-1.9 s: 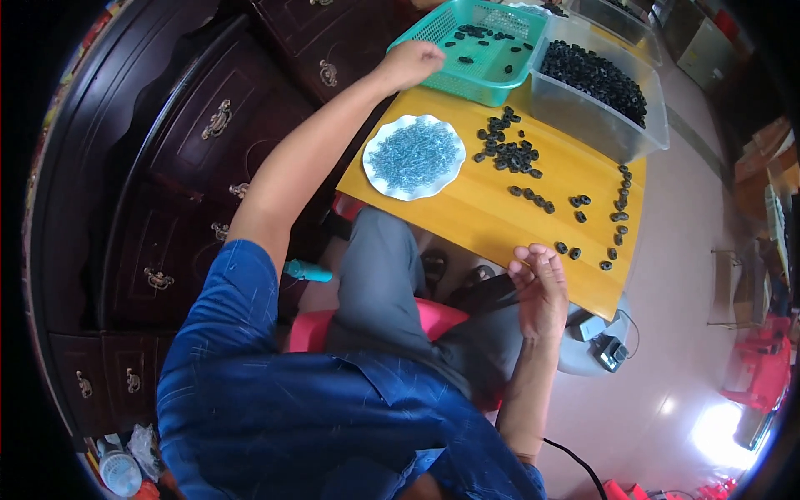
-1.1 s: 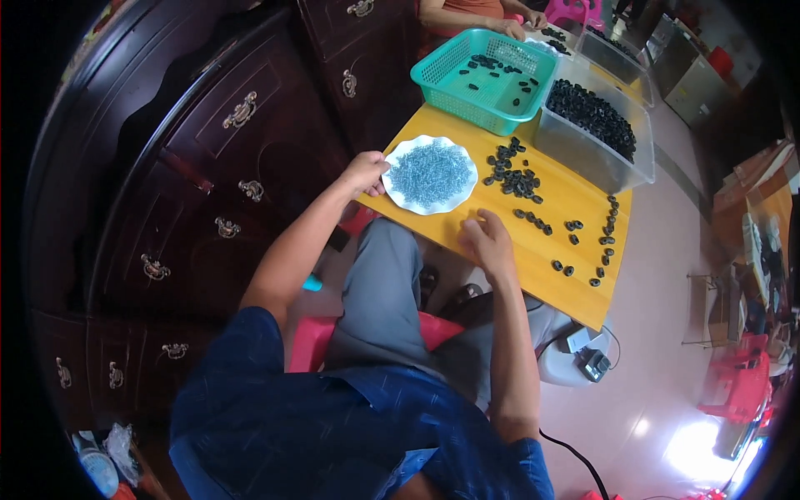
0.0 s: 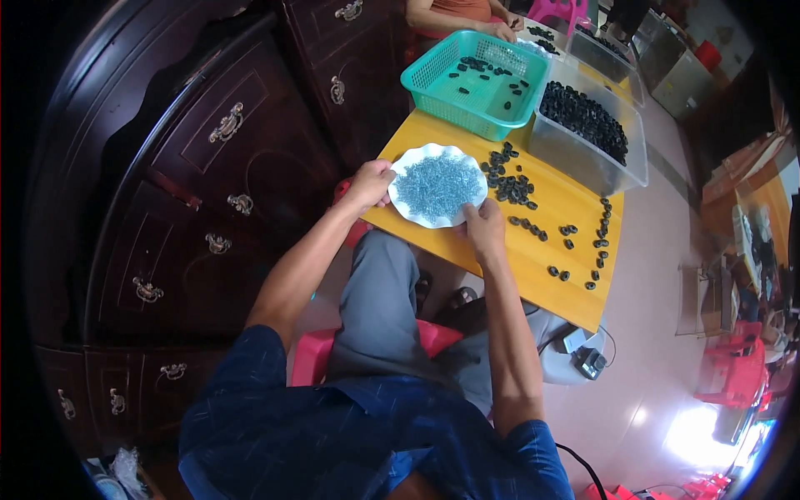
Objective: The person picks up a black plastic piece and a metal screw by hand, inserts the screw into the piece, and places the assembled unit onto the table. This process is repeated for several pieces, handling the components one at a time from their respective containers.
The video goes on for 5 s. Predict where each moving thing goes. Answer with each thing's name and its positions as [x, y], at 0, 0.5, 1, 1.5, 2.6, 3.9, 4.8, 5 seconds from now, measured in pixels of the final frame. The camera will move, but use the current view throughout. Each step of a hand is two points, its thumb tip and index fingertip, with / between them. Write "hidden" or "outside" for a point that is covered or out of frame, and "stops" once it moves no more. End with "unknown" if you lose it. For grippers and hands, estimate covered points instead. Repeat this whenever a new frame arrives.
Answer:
white scalloped plate of screws: [438, 185] [430, 177] [448, 172] stops
left hand: [394, 170]/[396, 176] [388, 166]/[389, 169] [447, 168]/[462, 154] [446, 173]/[462, 166] [446, 172]/[451, 168] [548, 162]/[549, 159] [560, 181]/[565, 176] [561, 180]/[557, 175]
right hand: [467, 203]/[468, 205] [457, 194]/[461, 198] [461, 239]/[470, 231] [485, 285]/[486, 274] [494, 281]/[497, 272] stops

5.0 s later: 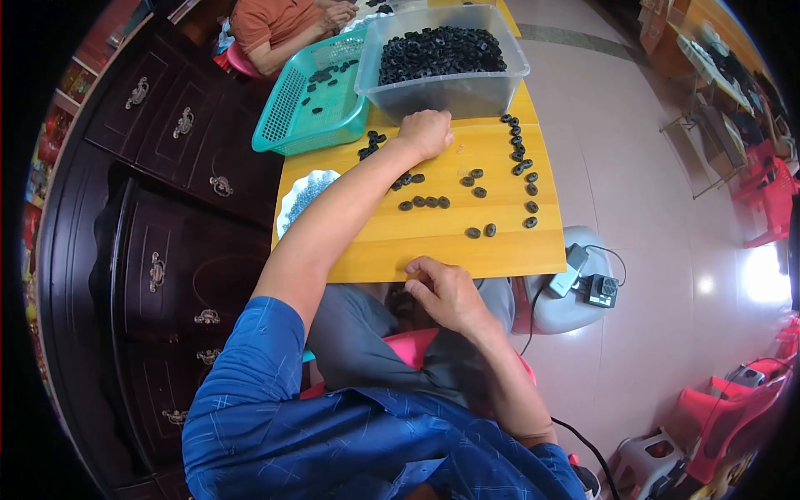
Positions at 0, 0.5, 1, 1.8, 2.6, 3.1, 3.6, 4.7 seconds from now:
small bunch of metal screws: [455, 124] [465, 105] [461, 133] [456, 164] [445, 159] [439, 157] stops
left hand: [449, 131]/[443, 129] [462, 120]/[452, 109] [442, 137]/[443, 129] [454, 157]/[447, 155] [461, 158]/[456, 152] [391, 141]/[399, 128] [380, 143]/[376, 141] [383, 130]/[384, 128]
right hand: [413, 283]/[415, 271] [412, 283]/[414, 271] [417, 281]/[419, 269] [431, 262]/[432, 252] [438, 256]/[438, 246] [438, 256]/[438, 246] [433, 260]/[433, 250] [429, 263]/[429, 251]

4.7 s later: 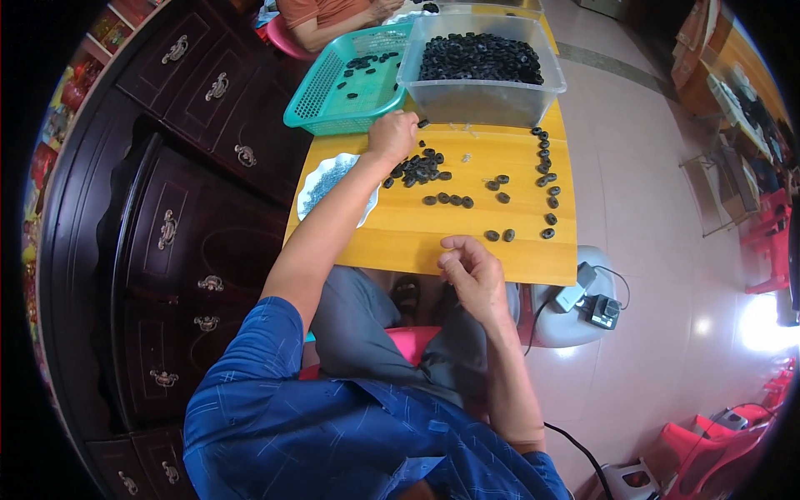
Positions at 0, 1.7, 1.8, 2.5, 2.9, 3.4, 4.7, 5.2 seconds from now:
left hand: [415, 125]/[417, 123] [406, 128]/[400, 129] [405, 126]/[402, 127] [402, 124]/[406, 115] [405, 124]/[411, 116] [420, 124]/[423, 125] [444, 161]/[441, 153] [466, 156]/[459, 155]

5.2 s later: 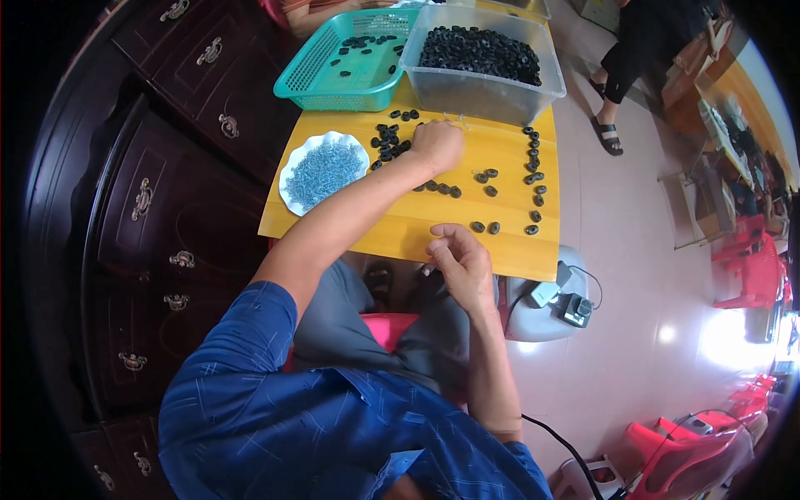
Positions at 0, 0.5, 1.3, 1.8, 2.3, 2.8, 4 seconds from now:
left hand: [457, 147]/[450, 144] [463, 143]/[455, 141] [459, 141]/[455, 143] [436, 129]/[439, 125] [447, 130]/[443, 128] [416, 244]/[415, 237] [395, 219]/[397, 217]
right hand: [435, 245]/[436, 234] [441, 241]/[439, 231] [450, 236]/[450, 226] [444, 239]/[445, 230] [442, 241]/[443, 231] [434, 239]/[428, 247] [474, 176]/[472, 172]

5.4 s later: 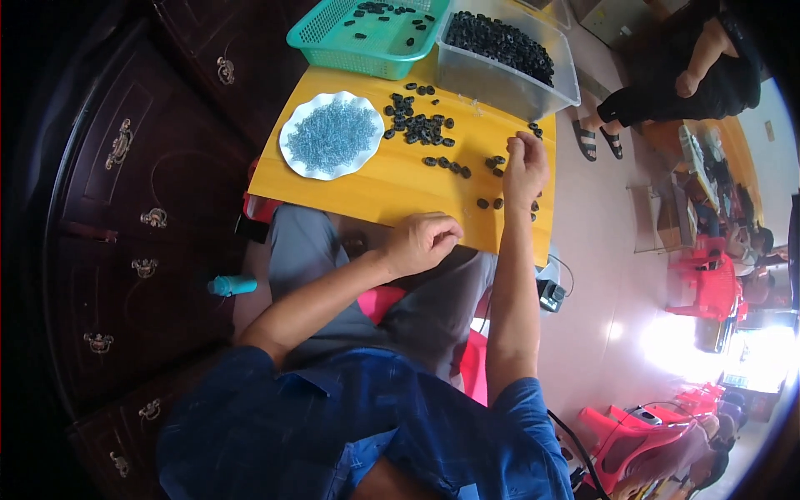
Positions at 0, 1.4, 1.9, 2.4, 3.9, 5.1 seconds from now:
left hand: [453, 238]/[454, 235] [463, 218]/[463, 218] [464, 218]/[464, 217] [463, 219]/[464, 217] [463, 196]/[465, 195] [444, 168]/[446, 166]
right hand: [518, 140]/[518, 135] [473, 106]/[478, 106] [482, 108]/[483, 105] [483, 110]/[487, 110] [537, 149]/[538, 143] [443, 207]/[445, 208]

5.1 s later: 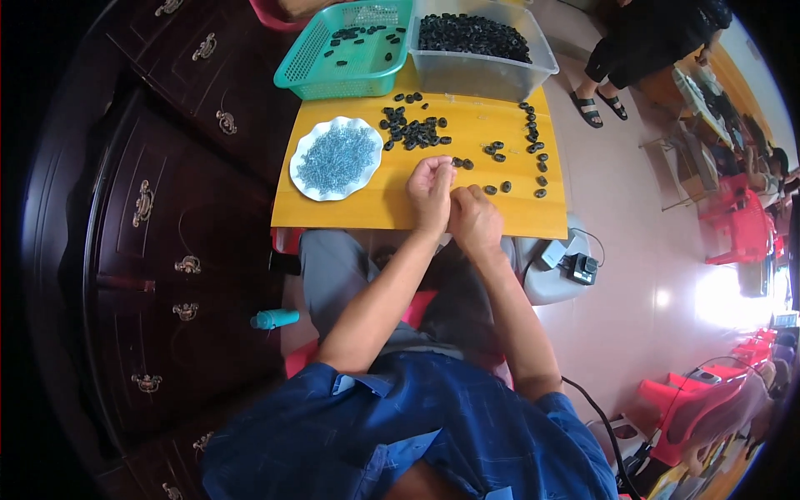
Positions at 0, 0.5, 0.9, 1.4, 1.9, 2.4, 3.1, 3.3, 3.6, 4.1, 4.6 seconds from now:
black oval plastic piece: [433, 161] [433, 161] [433, 161] [433, 161] [442, 180] [453, 202] [461, 209] [456, 211] [461, 205] [463, 199] [480, 185]
left hand: [447, 164]/[448, 161] [425, 189]/[428, 184] [429, 190]/[432, 186] [430, 193]/[431, 189] [414, 190]/[413, 184] [433, 197]/[437, 191] [449, 205]/[453, 198] [453, 210]/[456, 201] [426, 167]/[421, 147] [428, 163]/[421, 162] [423, 174]/[424, 169]
right hand: [456, 202]/[457, 202] [510, 188]/[512, 184] [506, 181]/[511, 178] [469, 185]/[473, 178] [433, 163]/[440, 162] [457, 205]/[449, 200] [463, 210]/[455, 201] [461, 213]/[450, 208] [471, 205]/[457, 200] [472, 200]/[460, 195] [488, 187]/[478, 181]

